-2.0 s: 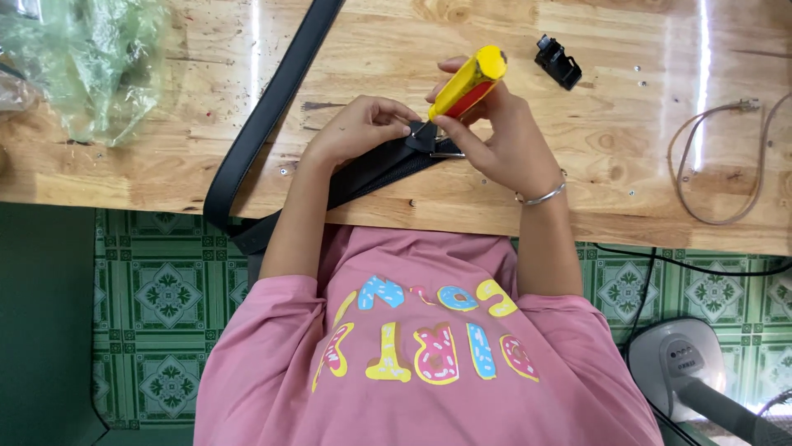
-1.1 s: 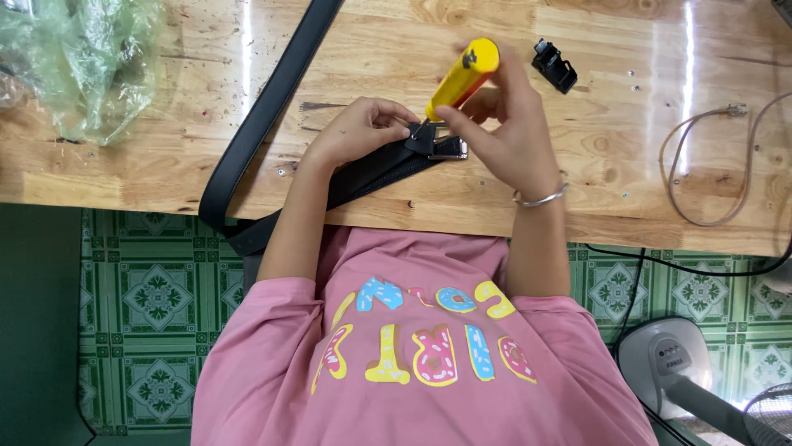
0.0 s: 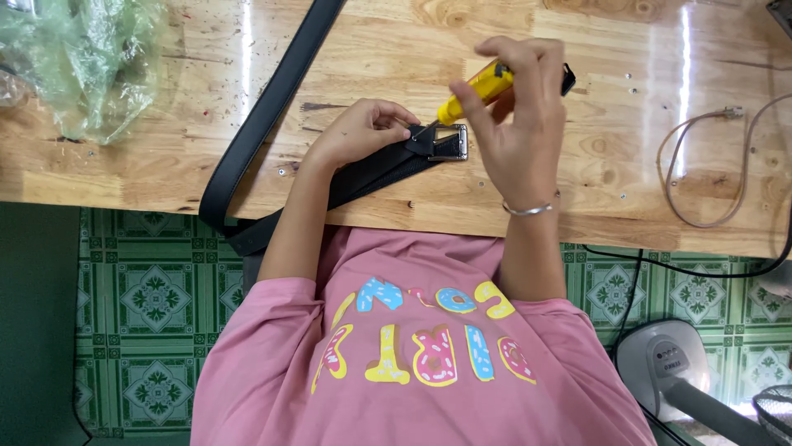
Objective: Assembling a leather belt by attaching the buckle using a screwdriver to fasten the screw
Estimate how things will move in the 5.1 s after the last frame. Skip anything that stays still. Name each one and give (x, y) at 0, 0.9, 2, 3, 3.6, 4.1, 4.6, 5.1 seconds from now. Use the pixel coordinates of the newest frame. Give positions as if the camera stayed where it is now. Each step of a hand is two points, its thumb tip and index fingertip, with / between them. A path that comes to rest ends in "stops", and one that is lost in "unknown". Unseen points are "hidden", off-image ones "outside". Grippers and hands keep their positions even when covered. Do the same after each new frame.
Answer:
yellow and red screwdriver: (470, 95) (489, 103) (463, 93) (456, 112) (465, 113) (463, 105) (460, 97) (458, 104)
right hand: (456, 79)/(479, 51) (486, 110)/(502, 63) (447, 76)/(459, 76) (435, 111)/(447, 70) (468, 125)/(482, 48) (451, 109)/(474, 43) (447, 98)/(463, 54) (445, 104)/(455, 66)

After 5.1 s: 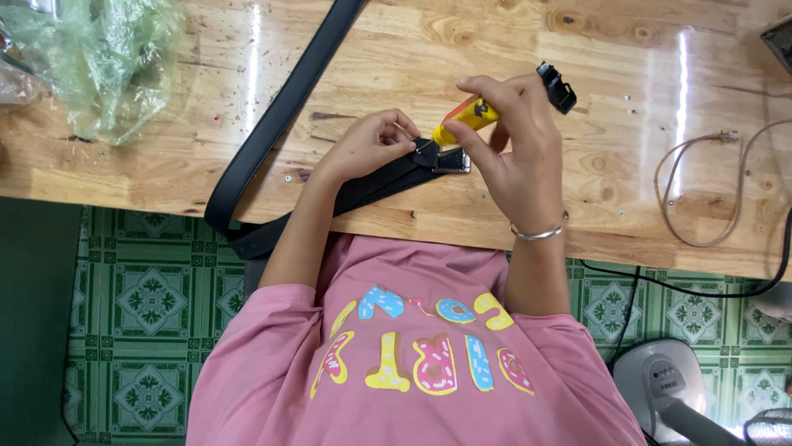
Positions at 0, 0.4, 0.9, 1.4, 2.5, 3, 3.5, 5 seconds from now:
yellow and red screwdriver: (464, 120) (465, 129) (464, 125) (467, 132) (486, 118) (528, 122) (516, 105) (644, 76)
black leather belt with silver pin buckle: (366, 185) (367, 184) (366, 185) (368, 184) (369, 186) (369, 184) (365, 184) (305, 176)
left hand: (413, 144)/(416, 141) (413, 145)/(416, 140) (413, 145)/(416, 140) (413, 145)/(416, 140) (414, 146)/(417, 141) (414, 147)/(418, 139) (416, 144)/(418, 134) (387, 112)/(382, 74)
right hand: (452, 120)/(463, 85) (455, 130)/(458, 97) (451, 137)/(460, 76) (463, 146)/(479, 75) (462, 119)/(493, 73) (521, 120)/(562, 69) (504, 104)/(533, 61) (730, 33)/(733, 12)

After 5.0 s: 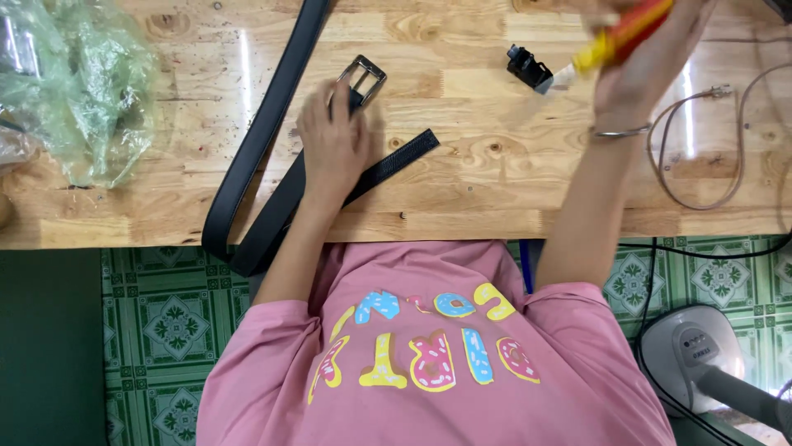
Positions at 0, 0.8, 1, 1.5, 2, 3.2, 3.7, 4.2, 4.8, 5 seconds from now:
yellow and red screwdriver: (613, 42) (498, 102) (487, 116) (478, 121) (481, 122) (480, 143) (479, 145) (475, 153) (482, 149) (487, 154)
black leather belt with silver pin buckle: (290, 190) (296, 175) stops
narrow black belt strap: (377, 172) (322, 208) (321, 210) (320, 207) (323, 202) (337, 195) (339, 194) (342, 192) (411, 180) (386, 192)
black clamp buckle: (530, 69) (465, 113) (451, 138) (442, 142) (445, 137) (449, 149) (451, 146) (449, 148) (456, 149) (463, 153)
left hand: (358, 116)/(346, 80) (412, 153)/(410, 131) (419, 163)/(420, 140) (422, 167)/(429, 149) (425, 161)/(429, 142) (429, 169)/(427, 156) (431, 166)/(431, 155) (432, 167)/(435, 156) (443, 167)/(434, 120) (453, 167)/(458, 158)
right hand: outside (472, 126)/(462, 105) (459, 148)/(450, 128) (456, 150)/(440, 131) (447, 152)/(436, 124) (451, 169)/(445, 142) (450, 167)/(442, 141) (452, 170)/(442, 144) (458, 172)/(445, 113) (468, 176)/(456, 109)

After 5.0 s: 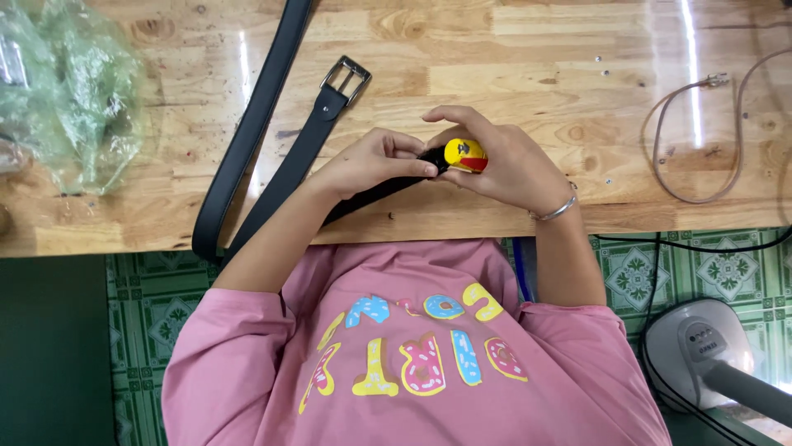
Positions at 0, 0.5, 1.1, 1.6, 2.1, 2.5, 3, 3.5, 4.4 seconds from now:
yellow and red screwdriver: (467, 156) (468, 161) (506, 362) (557, 277) (429, 142) (437, 124) outside (619, 10) (410, 111)
black leather belt with silver pin buckle: (287, 177) (287, 177) (287, 177) (287, 177) (282, 174) (303, 164) (385, 53) (431, 56) (335, 152)
narrow black belt strap: (365, 197) (382, 200) (399, 130) (380, 183) (332, 203) (343, 182) (436, 48) (522, 0) (424, 57)
black clamp buckle: (434, 159) (438, 159) (430, 117) (440, 137) (409, 148) (411, 128) outside outside outside
left hand: (436, 169)/(442, 160) (452, 170)/(453, 161) (419, 134)/(418, 128) (433, 120)/(431, 120) (290, 185)/(260, 144) (304, 181)/(284, 159) (395, 66)/(375, 41) (433, 70)/(415, 44) (277, 248)/(246, 225)
right hand: (450, 178)/(432, 112) (456, 180)/(431, 112) (540, 289)/(523, 255) (494, 215)/(418, 93) (412, 169)/(400, 129) (417, 146)/(411, 116) (526, 12)/outside (589, 9)/outside (396, 124)/(375, 85)

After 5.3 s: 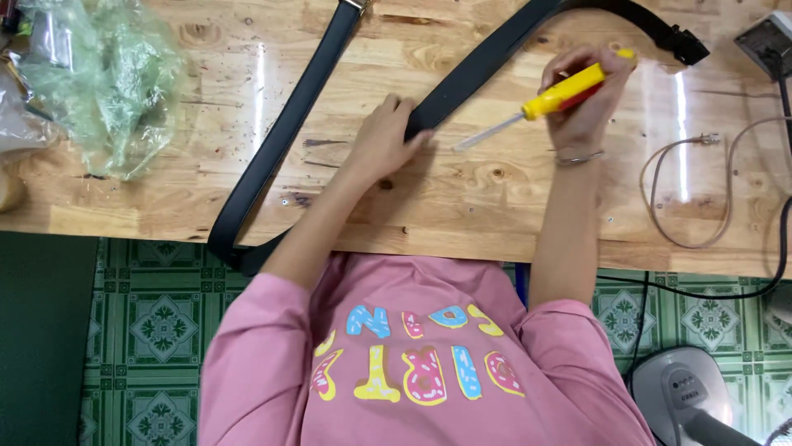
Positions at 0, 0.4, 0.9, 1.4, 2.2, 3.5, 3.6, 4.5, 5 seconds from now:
yellow and red screwdriver: (554, 99) (526, 101) (528, 106) (517, 105) (517, 109) (503, 121) stops
left hand: (431, 133)/(416, 110) (425, 119)/(428, 92) stops
right hand: (606, 48)/(562, 72) (569, 81)/(542, 89) (570, 87)/(541, 93) (546, 87)/(529, 91) (511, 116)/(523, 102) (496, 138)/(514, 123) (496, 133)/(512, 120) (505, 122)/(512, 121) (498, 132)/(515, 116)

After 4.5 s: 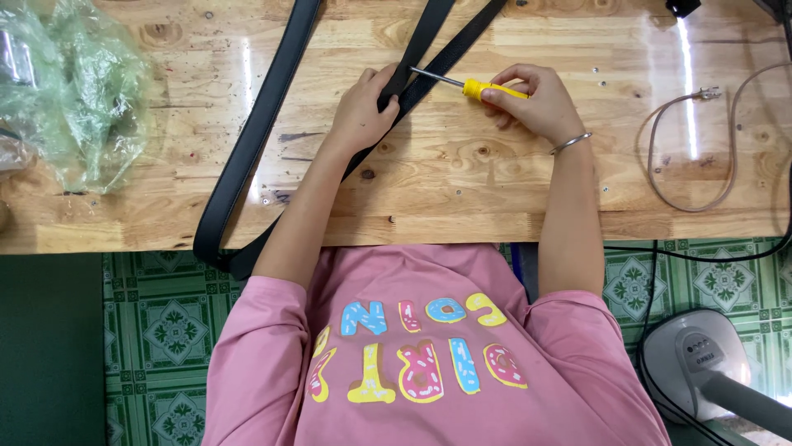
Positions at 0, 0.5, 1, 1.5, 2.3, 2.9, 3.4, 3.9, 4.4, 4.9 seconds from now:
yellow and red screwdriver: (480, 90) (480, 87) (484, 88) (484, 81) (484, 87) (483, 85) (510, 48) (503, 58) (494, 62) (496, 59)
left hand: (395, 97)/(399, 65) (396, 96)/(399, 64) (396, 97)/(401, 64) (395, 97)/(398, 59) (395, 96)/(400, 60) (394, 94)/(392, 62) (391, 93)/(394, 58) (394, 95)/(399, 60) (382, 85)/(395, 60) (381, 84)/(395, 61)
right hand: (483, 93)/(491, 92) (478, 105)/(495, 86) (483, 93)/(492, 80) (488, 96)/(502, 80) (489, 97)/(497, 91) (489, 95)/(497, 95) (528, 71)/(532, 47) (528, 49)/(534, 37) (516, 53)/(524, 40) (519, 49)/(528, 37)

